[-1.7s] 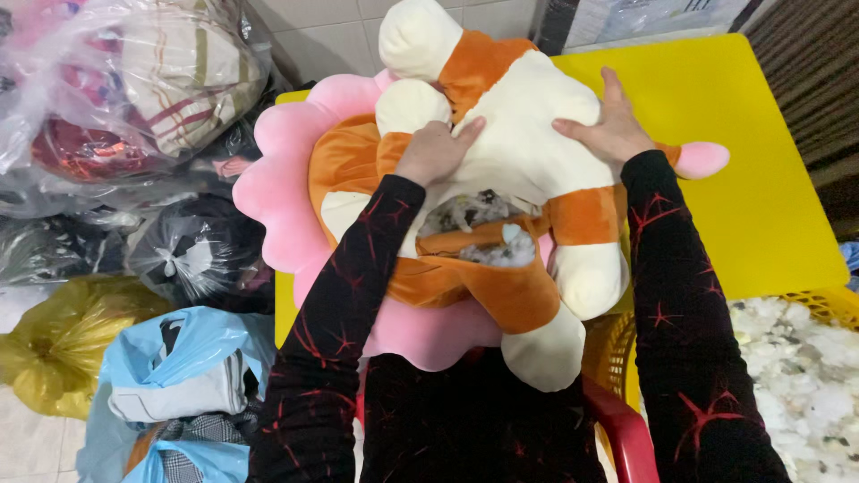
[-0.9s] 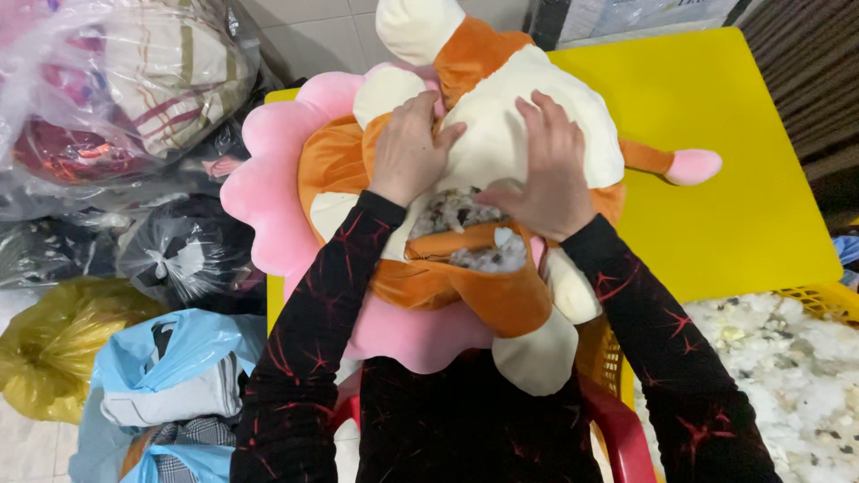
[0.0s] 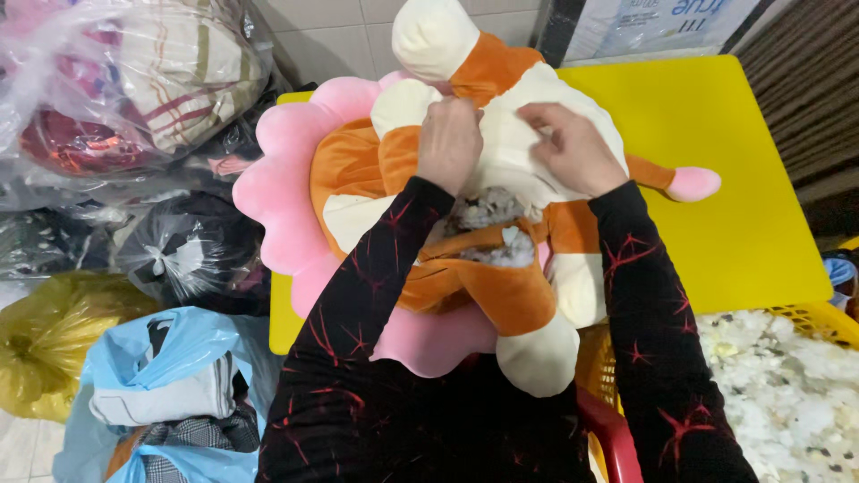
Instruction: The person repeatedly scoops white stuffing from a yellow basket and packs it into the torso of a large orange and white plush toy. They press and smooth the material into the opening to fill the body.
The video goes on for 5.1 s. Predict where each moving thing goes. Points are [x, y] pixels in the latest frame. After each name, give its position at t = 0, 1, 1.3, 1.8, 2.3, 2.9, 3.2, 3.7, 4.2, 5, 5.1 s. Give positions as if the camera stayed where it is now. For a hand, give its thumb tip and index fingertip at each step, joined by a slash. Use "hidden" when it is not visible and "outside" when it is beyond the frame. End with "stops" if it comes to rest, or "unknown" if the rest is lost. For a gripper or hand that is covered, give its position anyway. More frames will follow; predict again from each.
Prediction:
orange and white plush lion with pink mane: [454, 190] [453, 201] [453, 201] [453, 205] [453, 201] [451, 219] [443, 219] [440, 228] [444, 209] [467, 201] [468, 200]
left hand: [483, 113]/[470, 122] [504, 156]/[498, 139] [500, 138]/[493, 136] [505, 152]/[507, 141] [514, 161]/[521, 141] [506, 170]/[506, 145] [508, 161]/[505, 138] [517, 179]/[498, 179] [512, 129]/[512, 103] [484, 213]/[494, 188] [512, 304]/[506, 266]
right hand: [535, 152]/[525, 113] [545, 167]/[545, 148] [537, 153]/[549, 147] [530, 158]/[537, 153] [555, 150]/[550, 117] [521, 157]/[520, 143] [588, 82]/[566, 92] [518, 147]/[518, 130] [587, 105]/[582, 89] [568, 237]/[597, 200] [565, 285]/[603, 229]

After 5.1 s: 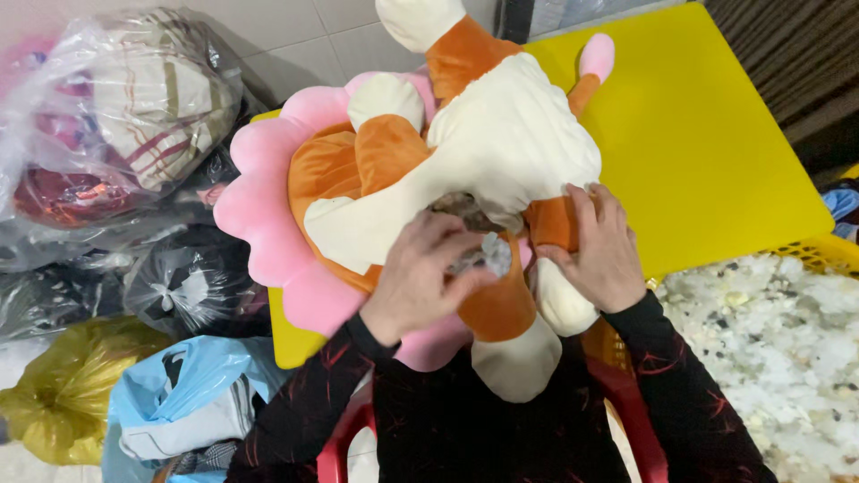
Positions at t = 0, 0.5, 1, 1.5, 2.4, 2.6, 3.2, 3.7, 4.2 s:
orange and white plush lion with pink mane: [432, 181] [437, 191] [454, 192] [434, 160] stops
handful of white stuffing: hidden hidden hidden hidden outside outside [846, 390] [847, 392] [700, 272]
left hand: [490, 277]/[479, 240] [485, 367]/[489, 334] [592, 405]/[608, 343] [776, 426]/[779, 385] [842, 418]/[774, 331] outside/[771, 345] [820, 391]/[827, 391] [813, 387]/[796, 373] [683, 277]/[698, 251]
right hand: [547, 251]/[574, 188] [630, 213]/[619, 180] [710, 321]/[744, 267] [727, 448]/[755, 375] [856, 396]/outside [835, 385]/[832, 374] outside outside [828, 373]/[845, 349]

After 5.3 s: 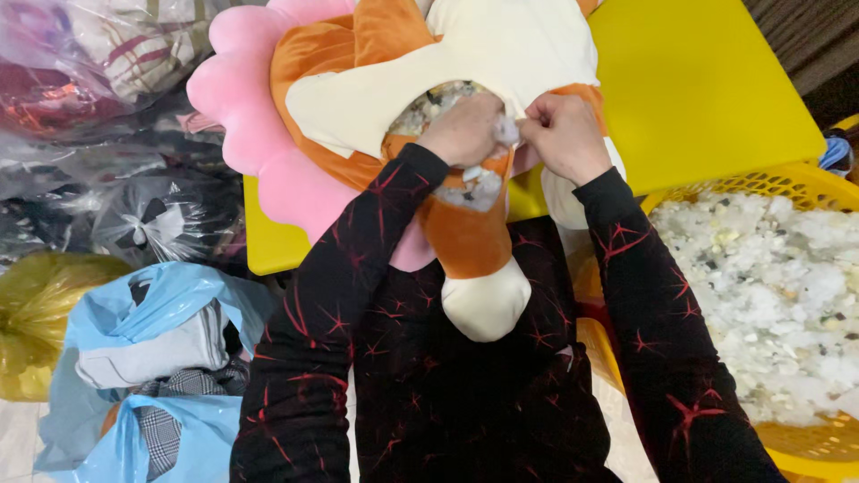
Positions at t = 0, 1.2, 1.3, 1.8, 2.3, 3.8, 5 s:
orange and white plush lion with pink mane: [423, 74] [407, 80] [412, 78] [406, 69] [415, 81] [421, 86] [398, 86]
left hand: [498, 140]/[496, 117] [434, 160]/[413, 93] [437, 163]/[413, 99] [429, 124]/[433, 96] [535, 140]/[529, 118] [446, 152]/[443, 84] [706, 382]/[769, 337]
right hand: [522, 124]/[533, 128] [485, 154]/[476, 131] [506, 157]/[509, 140] [502, 162]/[471, 125] [658, 121]/[652, 58] [513, 182]/[470, 125] [677, 396]/[674, 390]

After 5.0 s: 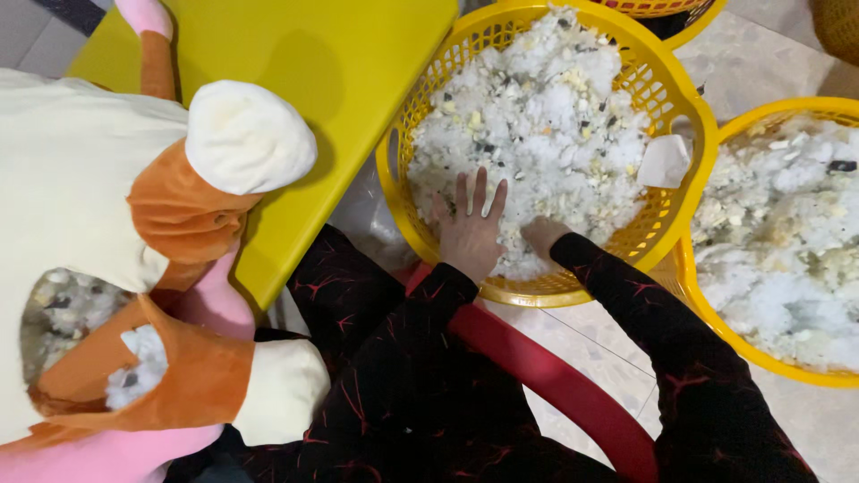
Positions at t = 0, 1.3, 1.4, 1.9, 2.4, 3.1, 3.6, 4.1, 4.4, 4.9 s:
orange and white plush lion with pink mane: [40, 255] [40, 255] [40, 255] [40, 255] [14, 265] [52, 249] [1, 263] [28, 261] [6, 262] [30, 242]
handful of white stuffing: hidden [480, 178] [437, 178] outside outside hidden hidden hidden hidden hidden
left hand: [502, 250]/[502, 181] [493, 174]/[496, 170] [441, 170]/[440, 165] outside [19, 321]/[28, 318] [25, 341]/outside outside [30, 350]/outside [4, 335]/[15, 317] [115, 252]/[110, 236]
right hand: [533, 243]/[530, 238] [486, 204]/[487, 170] [445, 195]/[438, 158] outside outside [133, 242]/[128, 226] outside [121, 282]/[98, 257] outside [29, 213]/outside

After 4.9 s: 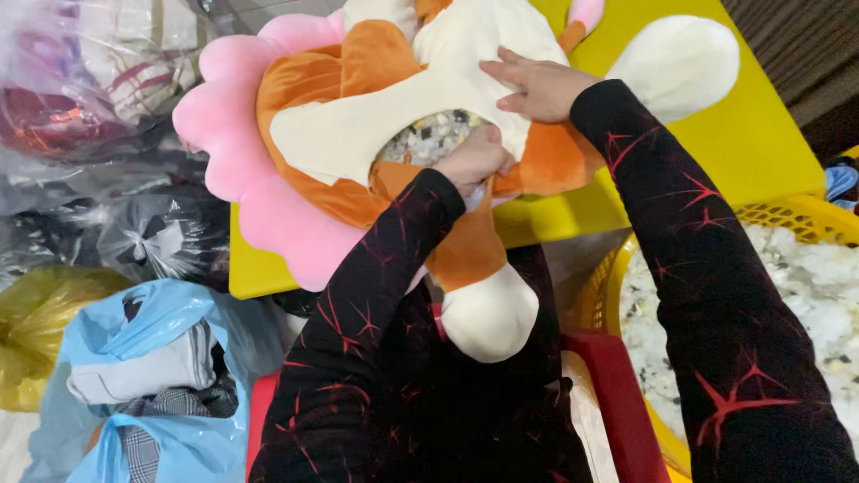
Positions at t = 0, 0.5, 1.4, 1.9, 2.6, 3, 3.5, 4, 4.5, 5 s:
handful of white stuffing: hidden hidden hidden [730, 356] [711, 336] [750, 343] [775, 359] [784, 279] [466, 134] [432, 126]
left hand: [506, 166]/[505, 153] [526, 169]/[504, 155] [696, 390]/[693, 362] [721, 396]/[729, 315] [687, 334]/[697, 309] [750, 377]/[753, 306] [773, 356]/[787, 334] [778, 302]/[794, 288] [436, 160]/[439, 96] [392, 137]/[400, 107]
right hand: [506, 106]/[487, 62] [595, 138]/[602, 87] [638, 381]/[635, 365] [730, 359]/[739, 340] [737, 379]/[771, 343] [760, 361]/[779, 328] [734, 377]/[771, 347] [757, 393]/[787, 346] [582, 179]/[569, 144] [505, 183]/[487, 154]

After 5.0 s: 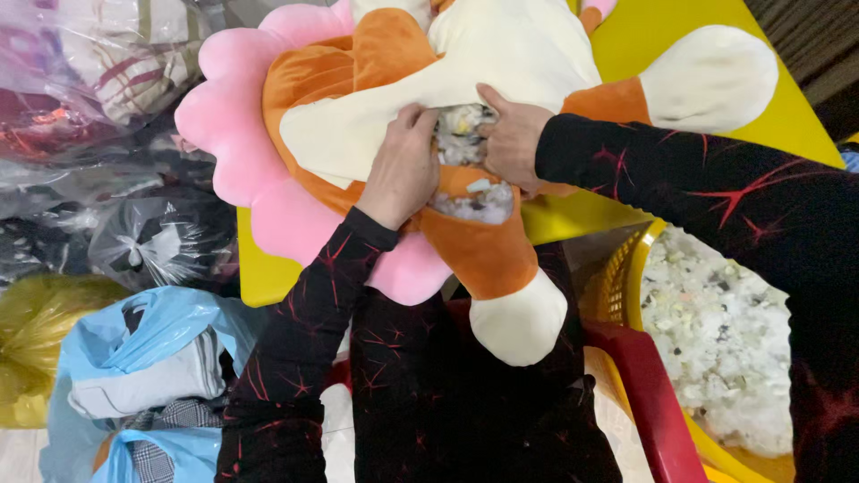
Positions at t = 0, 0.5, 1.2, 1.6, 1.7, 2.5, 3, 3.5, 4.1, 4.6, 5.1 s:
orange and white plush lion with pink mane: [416, 94] [426, 101] [416, 107] [426, 102] [426, 105] [407, 117] [409, 128] [411, 108] [409, 110] [420, 116] [427, 142]
left hand: [424, 147]/[434, 116] [458, 144]/[472, 124] [537, 163]/[533, 138] [585, 174]/[569, 152] [589, 194]/[612, 122] [541, 104]/[531, 100] [565, 128]/[564, 92] [553, 114]/[550, 94] [556, 76]/[549, 55] [612, 191]/[622, 98] [570, 286]/[598, 217]
right hand: [536, 193]/[516, 164] [552, 204]/[503, 167] [715, 115]/[708, 70] [633, 211]/[637, 196] [618, 211]/[624, 174] [568, 119]/[588, 95] [570, 134]/[570, 117] [584, 96]/[606, 56] [632, 130]/[653, 89] [847, 120]/[751, 87] [660, 214]/[642, 229]

